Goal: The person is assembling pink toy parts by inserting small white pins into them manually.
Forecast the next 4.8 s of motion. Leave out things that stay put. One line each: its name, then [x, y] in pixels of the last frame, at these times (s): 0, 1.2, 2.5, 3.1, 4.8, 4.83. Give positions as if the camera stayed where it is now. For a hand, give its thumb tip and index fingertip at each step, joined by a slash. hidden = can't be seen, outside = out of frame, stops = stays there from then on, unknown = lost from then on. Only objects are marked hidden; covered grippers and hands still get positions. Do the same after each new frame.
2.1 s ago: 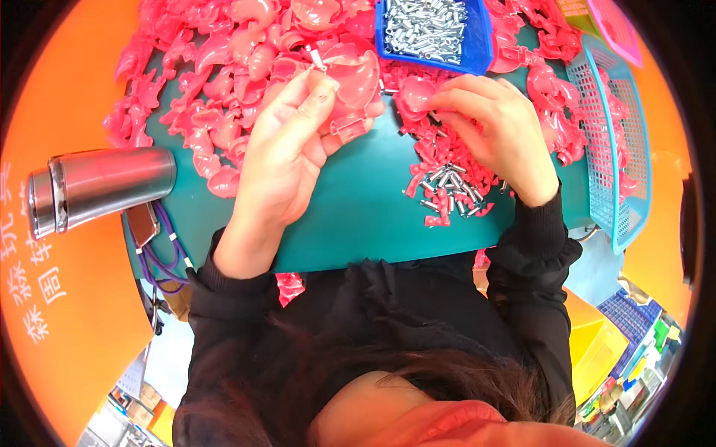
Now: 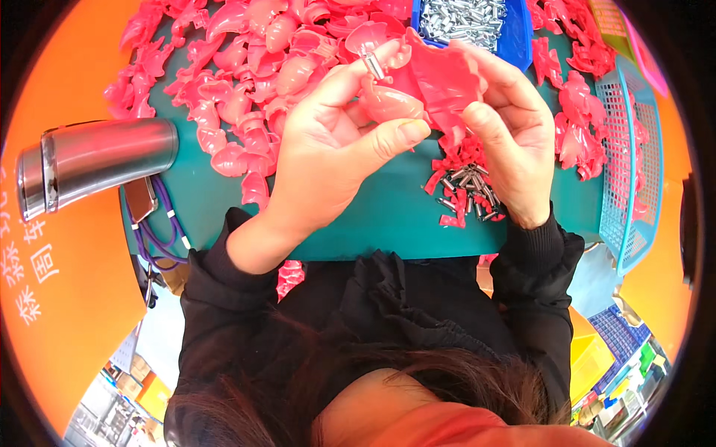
pink plastic toy shell half: [392, 103] [391, 98] [409, 102] stops
pink plastic toy shell half: [445, 80] [446, 79] [436, 89] [424, 85] stops
small silver metal pin: [374, 66] [373, 60] [394, 63] stops
left hand: [417, 133]/[391, 50] [417, 129]/[392, 55] [417, 120]/[406, 69] [413, 119]/[380, 58] [411, 125]/[377, 61] [409, 123]/[376, 62]
right hand: [464, 109]/[453, 46] [464, 104]/[462, 49] [438, 113]/[435, 64] [440, 110]/[426, 61] [441, 111]/[422, 69] [437, 113]/[421, 68]

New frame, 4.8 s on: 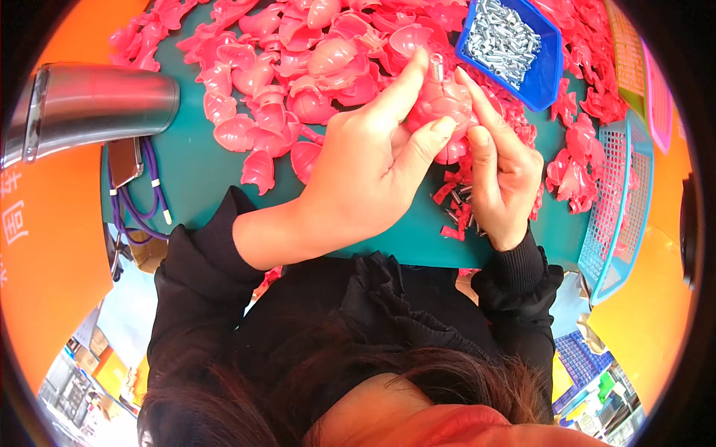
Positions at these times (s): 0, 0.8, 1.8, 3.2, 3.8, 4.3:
pink plastic toy shell half: [440, 111] [466, 131] hidden hidden hidden hidden
pink plastic toy shell half: [461, 98] [494, 121] hidden hidden hidden hidden
small silver metal pin: [437, 67] [463, 94] hidden hidden hidden hidden
pink plastic toy shell half: hidden hidden hidden [437, 107] [450, 89] [579, 105]
left hand: [443, 132]/[421, 65] [449, 156]/[451, 116] [215, 13]/[200, 2] [441, 106]/[447, 56] [443, 119]/[444, 48] outside
right hand: [467, 128]/[463, 83] [480, 167]/[483, 99] [638, 176]/[649, 182] [468, 127]/[481, 104] [472, 116]/[472, 104] [598, 112]/[592, 110]

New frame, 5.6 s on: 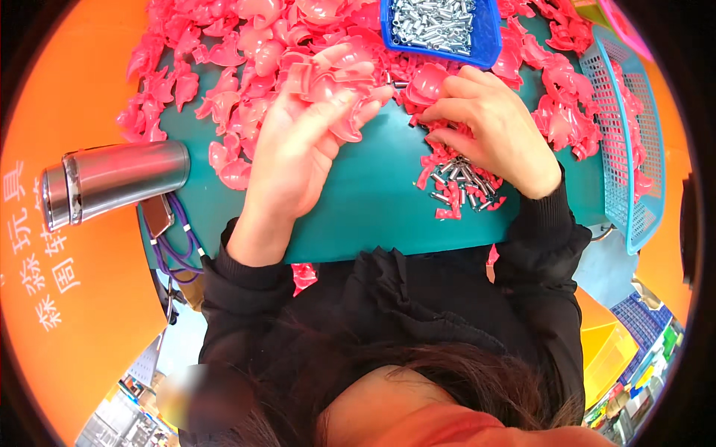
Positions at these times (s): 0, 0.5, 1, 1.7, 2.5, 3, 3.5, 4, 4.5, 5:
pink plastic toy shell half: [330, 95] [367, 106] [368, 116] [366, 120] [333, 89] [351, 111] [369, 132] [368, 137] [365, 139] [319, 93]
small pink plastic connector: hidden [427, 89] [400, 103] [390, 99] hidden hidden hidden hidden hidden hidden
small silver metal pin: hidden hidden hidden hidden [432, 130] [425, 131] [401, 113] [401, 118] [404, 122] [339, 51]
left hand: [344, 91]/[345, 52] [380, 134]/[376, 71] [404, 145]/[366, 67] [403, 139]/[363, 67] [344, 104]/[323, 52] [359, 112]/[356, 76] [380, 126]/[384, 98] [384, 122]/[391, 100] [385, 124]/[394, 107] [282, 73]/[316, 45]
right hand: [443, 134]/[439, 118] [448, 97]/[448, 91] [416, 112]/[418, 105] [415, 114]/[406, 104] [445, 126]/[443, 113] [438, 130]/[439, 119] [420, 122]/[418, 111] [416, 122]/[416, 114] [412, 123]/[419, 111] [498, 70]/[494, 51]

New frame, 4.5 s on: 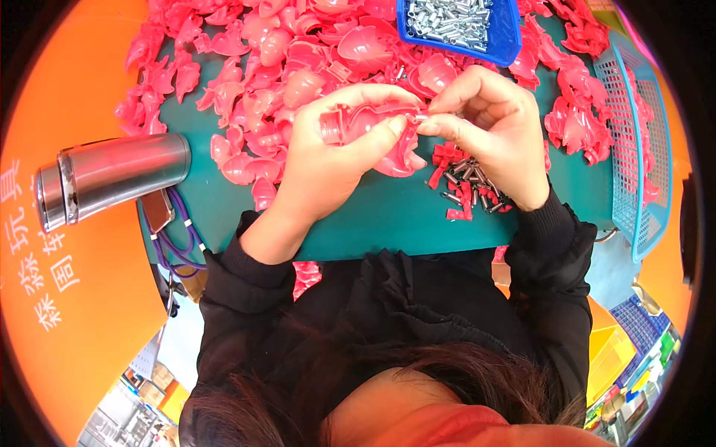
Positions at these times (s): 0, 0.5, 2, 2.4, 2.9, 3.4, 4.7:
pink plastic toy shell half: [378, 134] [331, 84] [396, 119] [394, 122] [400, 119] [403, 123] [393, 84]
small silver metal pin: [421, 118] [353, 40] [415, 73] [412, 78] [415, 71] [414, 76] [357, 72]
pink plastic toy shell half: hidden hidden [417, 117] [416, 120] [419, 118] [425, 124] [524, 72]
left hand: [400, 119]/[409, 101] [292, 61]/[328, 33] [425, 175]/[394, 47] [416, 172]/[399, 56] [427, 164]/[394, 39] [420, 159]/[401, 60] [373, 95]/[380, 65]
right hand: [429, 119]/[436, 107] [518, 70]/[514, 50] [440, 124]/[422, 125] [438, 124]/[425, 136] [441, 122]/[423, 118] [455, 123]/[431, 125] [555, 92]/[560, 82]

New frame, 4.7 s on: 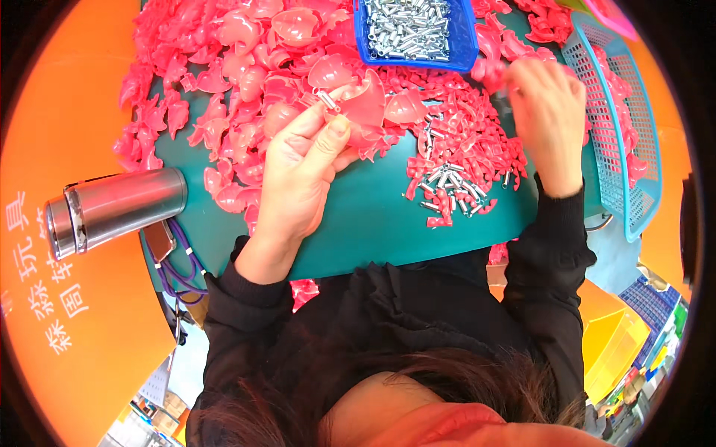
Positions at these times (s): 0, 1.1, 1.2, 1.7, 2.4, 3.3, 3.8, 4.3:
pink plastic toy shell half: [360, 107] [348, 118] [347, 119] [358, 119] [360, 120] [369, 119] [374, 120] [394, 115]
small silver metal pin: [327, 101] [324, 89] [323, 89] [338, 93] [354, 91] [356, 89] [355, 88] [362, 82]
pink plastic toy shell half: hidden [405, 85] [403, 85] [399, 88] [391, 101] [383, 103] [383, 104] [407, 101]
left hand: [341, 120]/[348, 91] [342, 120]/[350, 103] [344, 119]/[351, 103] [354, 128]/[344, 91] [369, 135]/[349, 98] [377, 138]/[355, 95] [374, 138]/[353, 99] [374, 128]/[356, 80]
right hand: [523, 87]/[526, 77] [434, 93]/[417, 63] [435, 94]/[418, 63] [425, 104]/[412, 72] [404, 124]/[395, 86] [404, 123]/[388, 86] [400, 129]/[387, 89] [406, 151]/[399, 80]

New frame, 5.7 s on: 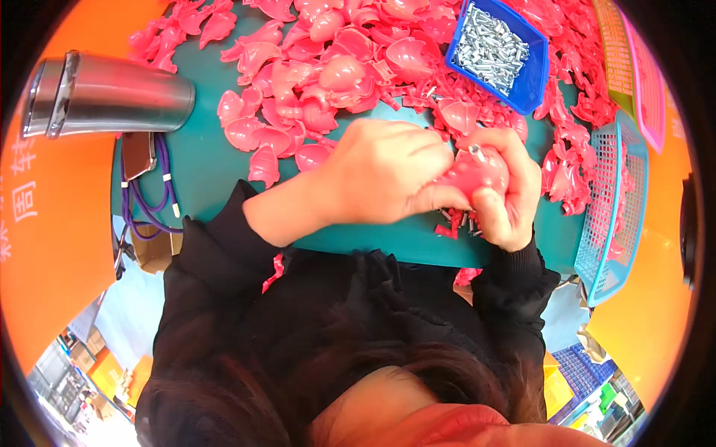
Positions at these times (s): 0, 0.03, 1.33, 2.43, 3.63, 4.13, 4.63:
pink plastic toy shell half: hidden hidden hidden [432, 100] [386, 73] [421, 138] [424, 146]
small pink plastic connector: hidden hidden hidden hidden hidden [481, 115] [445, 124]
left hand: [455, 203]/[440, 163] [456, 209]/[442, 167] [243, 104]/[252, 69] [421, 114]/[432, 101] [382, 69]/[402, 43] [431, 136]/[439, 111] [427, 141]/[436, 117]
right hand: [461, 196]/[470, 144] [461, 202]/[472, 150] [493, 113]/[489, 93] [464, 125]/[449, 100] [469, 164]/[462, 150] [500, 122]/[496, 116] [462, 134]/[461, 126]

